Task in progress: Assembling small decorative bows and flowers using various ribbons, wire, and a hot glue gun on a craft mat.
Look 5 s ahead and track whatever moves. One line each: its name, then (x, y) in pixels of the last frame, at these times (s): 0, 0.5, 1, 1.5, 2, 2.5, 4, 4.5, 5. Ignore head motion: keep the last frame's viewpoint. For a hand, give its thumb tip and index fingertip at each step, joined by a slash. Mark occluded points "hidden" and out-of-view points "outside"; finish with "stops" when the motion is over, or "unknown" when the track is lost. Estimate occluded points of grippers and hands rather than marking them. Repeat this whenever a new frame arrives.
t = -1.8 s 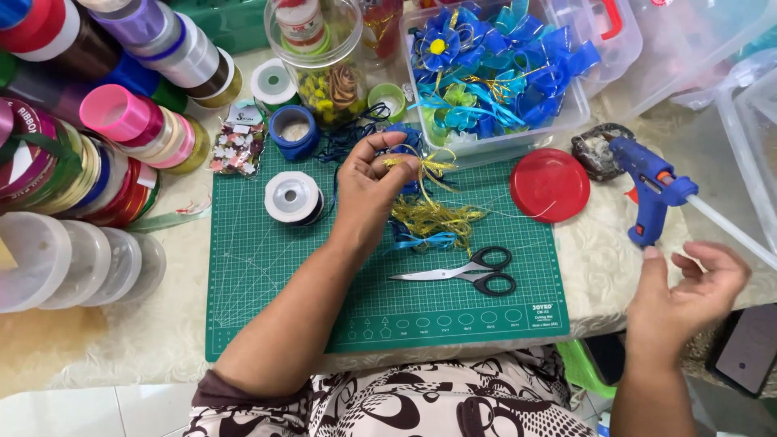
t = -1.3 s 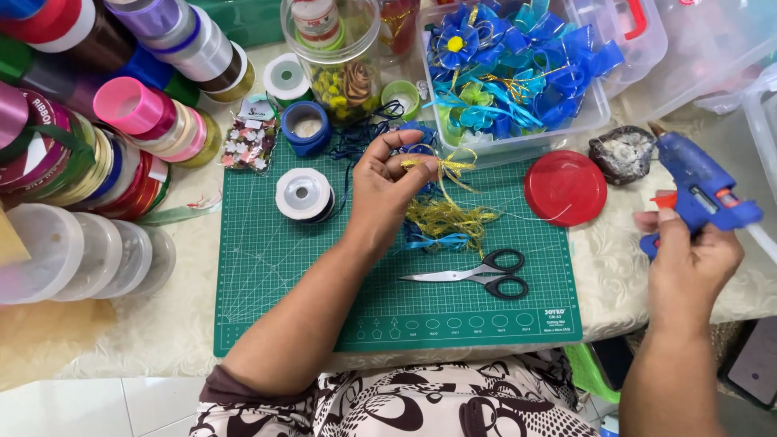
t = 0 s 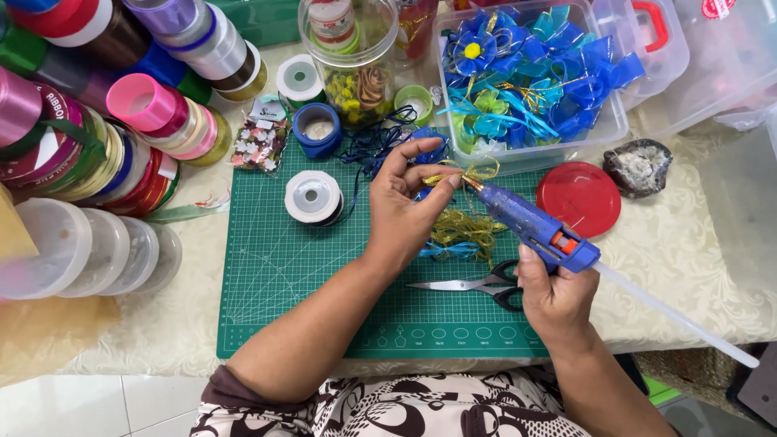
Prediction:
blue hot glue gun: (540, 232) (541, 231) (543, 232) (543, 232) (574, 244) (687, 196) stops
thin gold ribbon bow: (464, 176) (463, 176) (464, 176) (465, 176) (455, 171) (444, 161) (485, 213) (484, 210) (493, 228)
left hand: (455, 179)/(437, 138) (454, 179)/(436, 140) (455, 179)/(439, 138) (455, 179)/(440, 140) (452, 173)/(433, 140) (436, 164)/(416, 133) (474, 209)/(477, 164) (471, 208)/(475, 167) (480, 225)/(491, 179)
right hand: (528, 242)/(520, 258) (528, 242)/(521, 269) (529, 241)/(522, 267) (528, 241)/(521, 265) (557, 260)/(563, 251) (672, 208)/(669, 204) (492, 228)/(509, 205) (507, 221)/(522, 196) (496, 229)/(502, 222)

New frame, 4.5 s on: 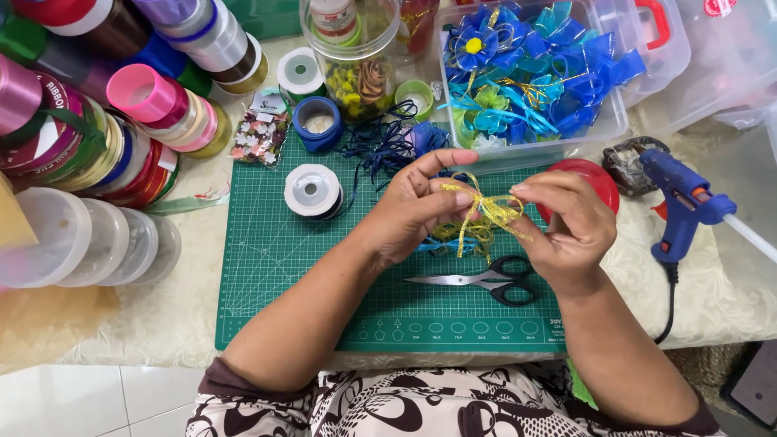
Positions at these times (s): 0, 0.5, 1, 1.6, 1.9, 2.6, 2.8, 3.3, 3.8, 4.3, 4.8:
thin gold ribbon bow: (481, 203) (490, 221) (535, 201) (559, 191) (553, 180) (470, 181) (464, 184) (463, 185) (465, 184) (469, 179) (459, 181)
blue ribbon bow with navy strands: (429, 142) (429, 142) (429, 142) (438, 142) (436, 133) (441, 160) (440, 168) (441, 172) (449, 175) (458, 173) (458, 176)
left hand: (468, 200)/(473, 160) (477, 217)/(489, 173) (401, 131)/(404, 117) (419, 122)/(411, 119) (410, 115)/(400, 127) (433, 154)/(426, 161) (438, 155)/(431, 163) (440, 157)/(432, 163) (436, 158)/(432, 166) (442, 152)/(437, 158) (452, 176)/(441, 146)
right hand: (503, 213)/(519, 189) (493, 221)/(499, 214) (550, 204)/(552, 195) (570, 192)/(575, 186) (557, 186)/(563, 176) (468, 187)/(476, 177) (465, 188)/(472, 179) (465, 186)/(475, 182) (469, 183)/(473, 181) (469, 178)/(489, 162) (467, 181)/(485, 164)

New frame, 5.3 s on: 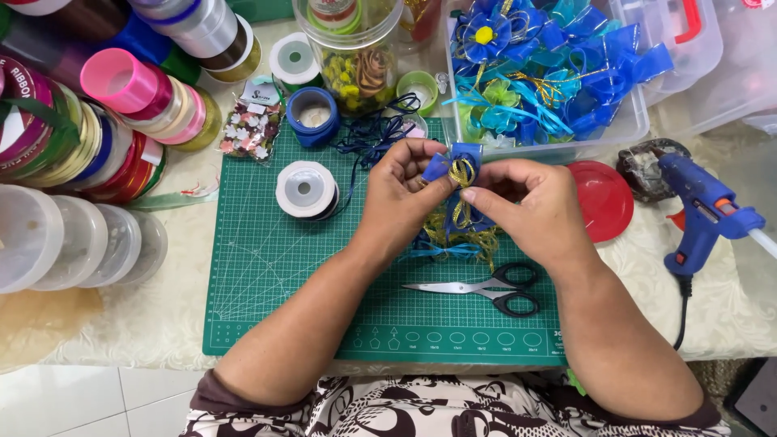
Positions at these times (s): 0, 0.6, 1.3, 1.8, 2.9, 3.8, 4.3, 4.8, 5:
thin gold ribbon bow: (461, 185) (472, 187) (507, 172) (509, 175) (462, 177) (466, 179) (462, 179) (463, 175) (439, 160)
blue ribbon bow with navy strands: (461, 188) (469, 189) (505, 174) (512, 174) (470, 177) (469, 179) (462, 179) (466, 176) (440, 161)
left hand: (455, 178)/(444, 147) (450, 165)/(446, 135) (465, 189)/(467, 188) (478, 196)/(468, 193) (455, 182)/(447, 160) (460, 186)/(451, 156) (456, 182)/(443, 137) (455, 180)/(434, 128) (431, 157)/(406, 117)
right hand: (465, 194)/(473, 181) (475, 188)/(477, 188) (509, 173)/(513, 172) (507, 174)/(513, 172) (471, 184)/(482, 148) (472, 182)/(487, 157) (465, 181)/(487, 154) (469, 179)/(489, 145) (576, 118)/(585, 103)

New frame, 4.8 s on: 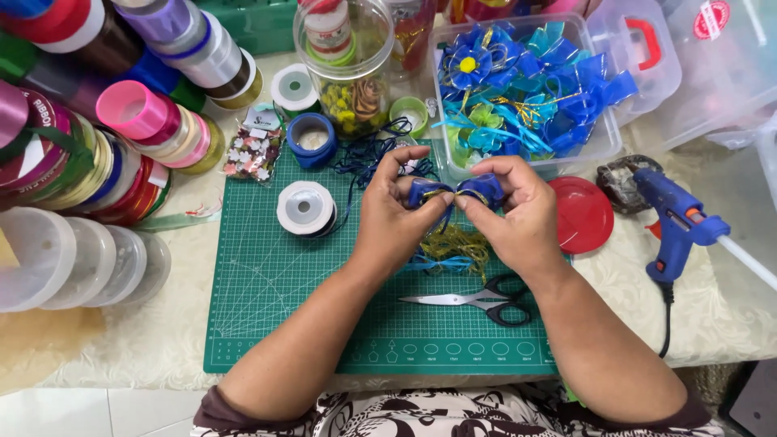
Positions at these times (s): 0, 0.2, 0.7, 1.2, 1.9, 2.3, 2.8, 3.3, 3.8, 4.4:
blue hot glue gun: (677, 214) (677, 214) (677, 214) (677, 214) (677, 214) (677, 214) (677, 214) (677, 214) (673, 214) (557, 265)
thin gold ribbon bow: (454, 193) (431, 179) (416, 164) (412, 160) (424, 169) (448, 199) (450, 201) stops
blue ribbon bow with navy strands: (455, 193) (431, 180) (415, 165) (406, 161) (416, 170) (442, 201) (451, 213) stops
blue organza ribbon flower: hidden hidden hidden hidden hidden (532, 94) (469, 185) (433, 167) (435, 171) (447, 175)
left hand: (447, 198)/(426, 151) (423, 177)/(400, 141) (405, 162)/(387, 134) (403, 162)/(385, 132) (413, 171)/(406, 143) (442, 200)/(440, 178) (461, 207)/(437, 148) (422, 176)/(390, 162) (424, 182)/(405, 159) (433, 184)/(413, 154)
right hand: (459, 196)/(477, 165) (554, 140)/(561, 126) (563, 41)/(549, 31) (482, 112)/(486, 44) (505, 31)/(507, 28) (540, 97)/(561, 113) (479, 188)/(493, 196) (645, 274)/(663, 297) (654, 227)/(659, 217) (533, 286)/(528, 269)

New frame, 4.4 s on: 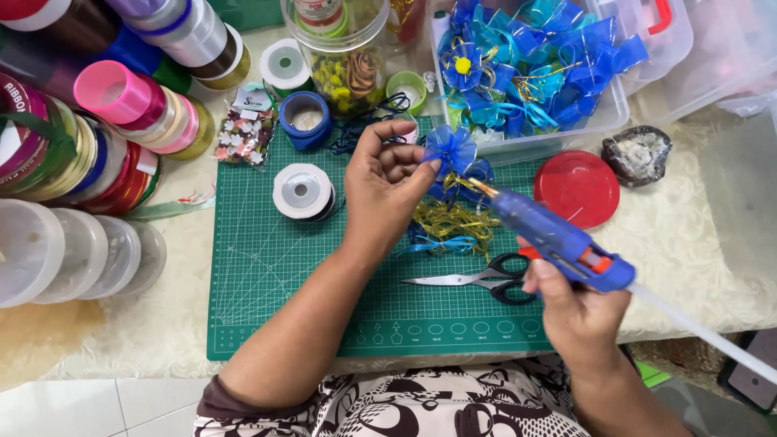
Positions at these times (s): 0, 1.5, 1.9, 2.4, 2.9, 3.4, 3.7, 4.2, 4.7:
blue hot glue gun: (565, 243) (537, 224) (540, 224) (540, 223) (540, 224) (539, 226) (537, 228) (537, 228) (530, 229)
blue organza ribbon flower: (449, 152) (463, 158) (461, 155) (465, 158) stops
left hand: (435, 162)/(413, 130) (441, 172)/(424, 137) (440, 172)/(421, 138) (443, 175)/(425, 138) stops
right hand: (540, 265)/(535, 247) (524, 233)/(523, 248) (525, 234)/(520, 242) (524, 233)/(521, 251) (525, 229)/(525, 250) (526, 233)/(526, 256) (525, 237)/(523, 257) (528, 234)/(519, 262) (527, 234)/(523, 256)

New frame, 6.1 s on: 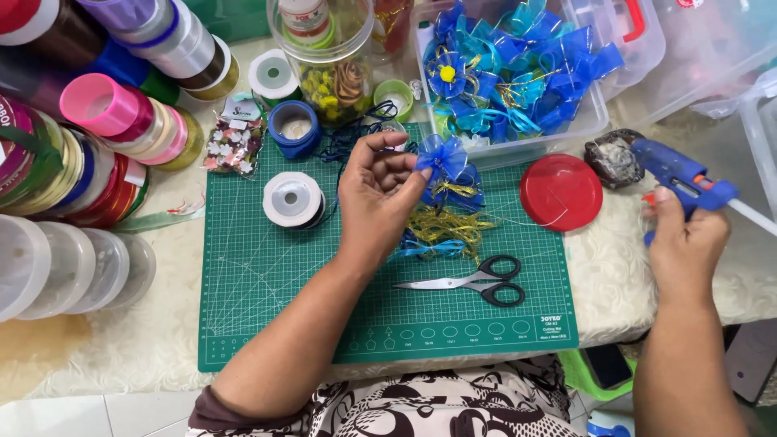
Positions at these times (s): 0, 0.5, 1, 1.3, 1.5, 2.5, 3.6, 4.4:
thin gold ribbon bow: (452, 187) (452, 187) hidden hidden hidden (451, 188) (485, 185) hidden
blue ribbon bow with navy strands: (453, 189) (453, 189) (453, 189) (453, 189) (453, 189) (449, 187) (482, 180) (480, 183)
blue organza ribbon flower: (441, 159) (445, 167) (466, 200) (467, 207) (467, 207) (497, 189) (484, 214) (487, 202)
left hand: (426, 171)/(405, 142) (426, 173)/(411, 145) (448, 201)/(450, 176) (450, 204)/(451, 179) (453, 206)/(454, 180) (437, 184)/(413, 181) (463, 200)/(448, 192) (456, 196)/(447, 183)
right hand: (666, 190)/(661, 195) (656, 230)/(695, 234) (481, 232)/(503, 192) (475, 212)/(479, 187) (474, 208)/(481, 204) (500, 196)/(515, 197) (492, 227)/(507, 215) (492, 212)/(505, 208)

